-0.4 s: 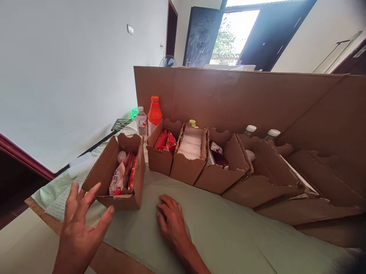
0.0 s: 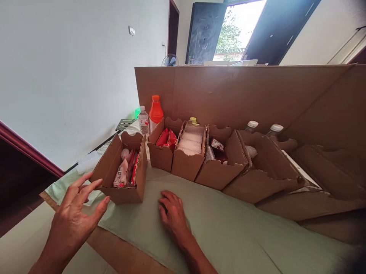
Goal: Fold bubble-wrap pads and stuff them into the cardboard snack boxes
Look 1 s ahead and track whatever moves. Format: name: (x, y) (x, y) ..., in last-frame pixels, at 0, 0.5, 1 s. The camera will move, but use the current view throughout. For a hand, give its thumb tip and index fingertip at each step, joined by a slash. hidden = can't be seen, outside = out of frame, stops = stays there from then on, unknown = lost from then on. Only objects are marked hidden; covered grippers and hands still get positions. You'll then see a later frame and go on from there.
open cardboard snack box: (121, 169) (122, 169) (134, 145)
left hand: (107, 196)/(103, 184) (116, 189)/(117, 187) (125, 152)/(124, 153)

